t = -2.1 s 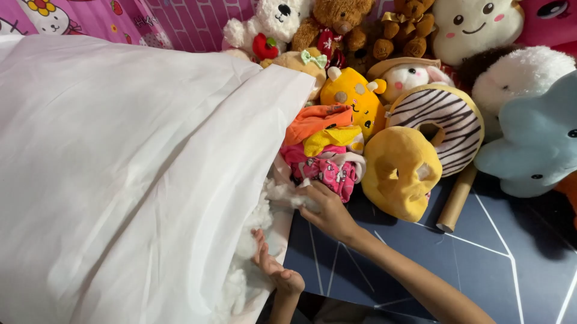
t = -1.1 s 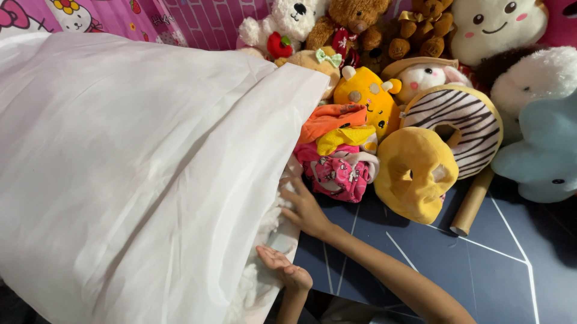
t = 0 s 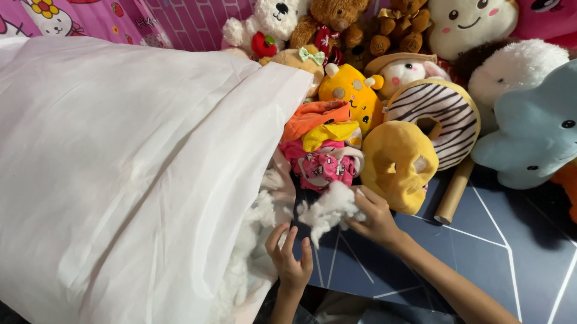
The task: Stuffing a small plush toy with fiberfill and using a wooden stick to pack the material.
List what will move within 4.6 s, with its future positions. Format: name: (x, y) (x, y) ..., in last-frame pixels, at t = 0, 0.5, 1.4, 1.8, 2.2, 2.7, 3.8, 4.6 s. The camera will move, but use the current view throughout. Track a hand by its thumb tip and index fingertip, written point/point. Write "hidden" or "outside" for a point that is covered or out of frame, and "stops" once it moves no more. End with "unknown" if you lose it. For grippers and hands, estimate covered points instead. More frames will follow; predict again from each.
yellow donut plush cover: (398, 167) (398, 167) (398, 167) (398, 167) (402, 164) (400, 162) (398, 161) (394, 155)
white fiberfill clump: (329, 210) (364, 207) (357, 217) (390, 216) (474, 173) (460, 188) (446, 177) (445, 173)
left hand: (305, 240)/(295, 229) (353, 221)/(351, 201) (342, 226)/(347, 217) (373, 223)/(377, 204) (419, 174)/(406, 163) (406, 167)/(404, 164) (405, 169)/(397, 164) (390, 160)/(393, 159)
right hand: (342, 214)/(347, 200) (370, 223)/(368, 193) (354, 229)/(355, 210) (385, 226)/(394, 211) (467, 179)/(487, 170) (444, 184)/(482, 141) (436, 171)/(449, 166) (406, 163)/(409, 150)

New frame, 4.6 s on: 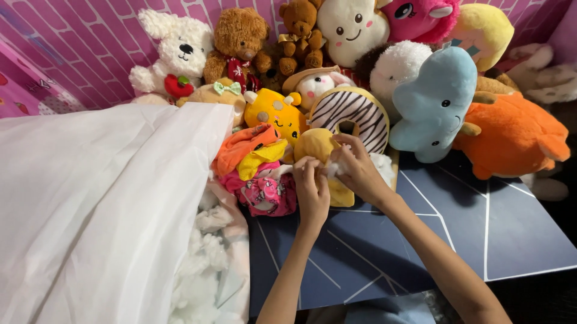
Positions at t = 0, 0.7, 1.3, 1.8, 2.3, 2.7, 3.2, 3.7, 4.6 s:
white fiberfill clump: (368, 168) (372, 174) (365, 177) (367, 176) (358, 181) (354, 184) (354, 181) (367, 176) (351, 183)
left hand: (319, 169)/(321, 168) (336, 181)/(326, 166) (321, 177)/(317, 168) (321, 171)/(321, 168) (320, 167)/(323, 167) (324, 167)/(326, 170) (316, 170)/(319, 168) (323, 168)/(324, 168) (320, 165)/(321, 165)
right hand: (335, 168)/(333, 157) (326, 162)/(338, 146) (333, 168)/(332, 147) (323, 167)/(332, 147) (332, 165)/(329, 150) (330, 170)/(331, 152) (322, 167)/(325, 152) (330, 167)/(334, 152) (330, 169)/(331, 151)

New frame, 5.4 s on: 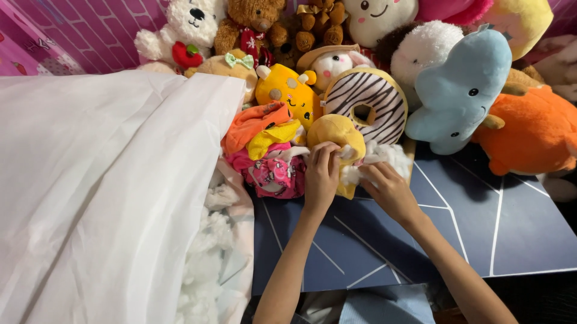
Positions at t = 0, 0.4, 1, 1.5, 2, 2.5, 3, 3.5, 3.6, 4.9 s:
white fiberfill clump: (383, 162) (374, 163) (402, 164) stops
left hand: (337, 151)/(339, 149) (338, 153)/(340, 151) (339, 154)/(339, 157) (337, 157)/(336, 149) (344, 160)/(338, 157) (348, 162)/(337, 157) (355, 163)/(340, 157) (346, 157)/(339, 161) (345, 156)/(338, 161) (339, 156)/(335, 159)
right hand: (360, 180)/(356, 170) (372, 156)/(371, 149) (344, 143)/(354, 137) (346, 160)/(346, 148) (352, 151)/(359, 149) (356, 140)/(362, 135) (360, 169)/(354, 134) (355, 138)/(359, 135) (350, 135)/(357, 138) (354, 153)/(347, 133)

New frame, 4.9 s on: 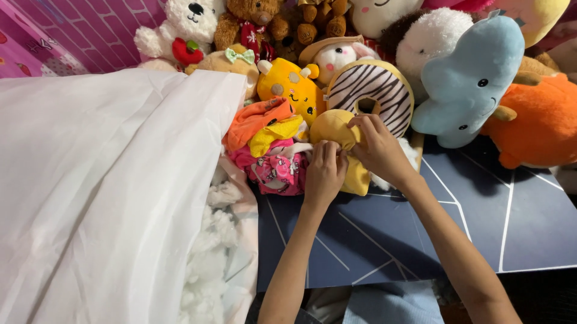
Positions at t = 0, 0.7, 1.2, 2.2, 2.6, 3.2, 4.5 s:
white fiberfill clump: (402, 160) (402, 160) (402, 160) (402, 160) (402, 160) (390, 162) (404, 161)
brown cardboard tube stick: (417, 157) (417, 157) (417, 157) (417, 157) (417, 157) hidden (444, 168)
right hand: (357, 149)/(350, 128) (356, 147)/(354, 125) (359, 133)/(356, 127) (359, 138)/(359, 134) (366, 147)/(360, 133) (380, 184)/(394, 136) (389, 184)/(390, 166)

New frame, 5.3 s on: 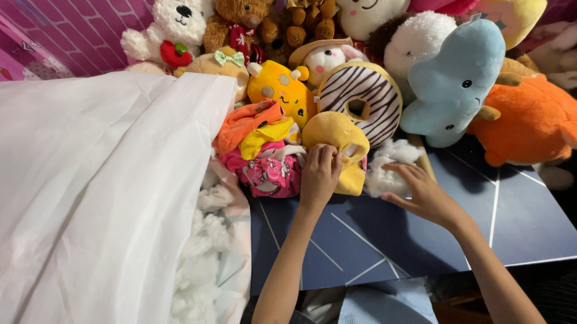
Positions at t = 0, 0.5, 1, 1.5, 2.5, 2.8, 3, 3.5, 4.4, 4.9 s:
white fiberfill clump: (391, 168) (387, 176) (396, 178) (391, 170) (400, 174) (405, 179) stops
small white fiberfill tuft: hidden hidden (395, 143) (397, 141) (469, 99) (418, 125) (374, 148) (346, 152) (342, 149) (340, 144)
left hand: (339, 152)/(334, 158) (340, 152)/(336, 158) (340, 152)/(335, 157) (369, 170)/(368, 164) (384, 188)/(384, 182) (378, 175)/(374, 171) (354, 154)/(339, 154) (334, 157)/(333, 155) (328, 154)/(324, 150) (329, 152)/(336, 145)
right hand: (380, 196)/(381, 167) (369, 162)/(389, 143) (395, 153)/(397, 138) (389, 149)/(394, 130) (464, 104)/(471, 99) (413, 132)/(424, 107) (377, 157)/(379, 140) (365, 154)/(348, 142) (348, 153)/(344, 127) (346, 144)/(346, 122)

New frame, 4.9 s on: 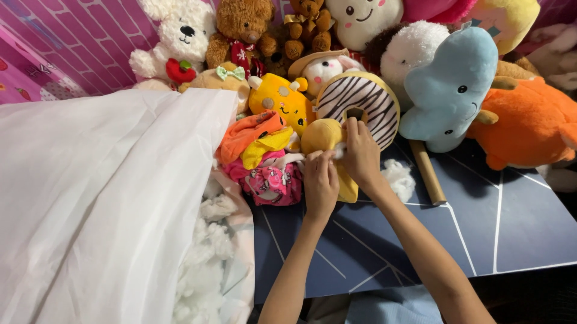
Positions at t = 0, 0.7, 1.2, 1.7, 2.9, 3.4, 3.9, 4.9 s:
yellow donut plush cover: (328, 151) (330, 153) (329, 152) (331, 153) (338, 165) (335, 164) (340, 167) (337, 169)
left hand: (327, 159)/(334, 152) (329, 162)/(324, 159) (330, 159)/(328, 162) (326, 157)/(324, 160) (328, 157)/(326, 161) (335, 162)/(333, 167) (331, 160)/(331, 166) (331, 158)/(327, 156)
right hand: (345, 150)/(344, 129) (339, 154)/(346, 131) (320, 145)/(344, 125) (334, 160)/(339, 122) (333, 157)/(334, 127) (343, 133)/(342, 130) (333, 158)/(343, 127) (343, 158)/(331, 132)

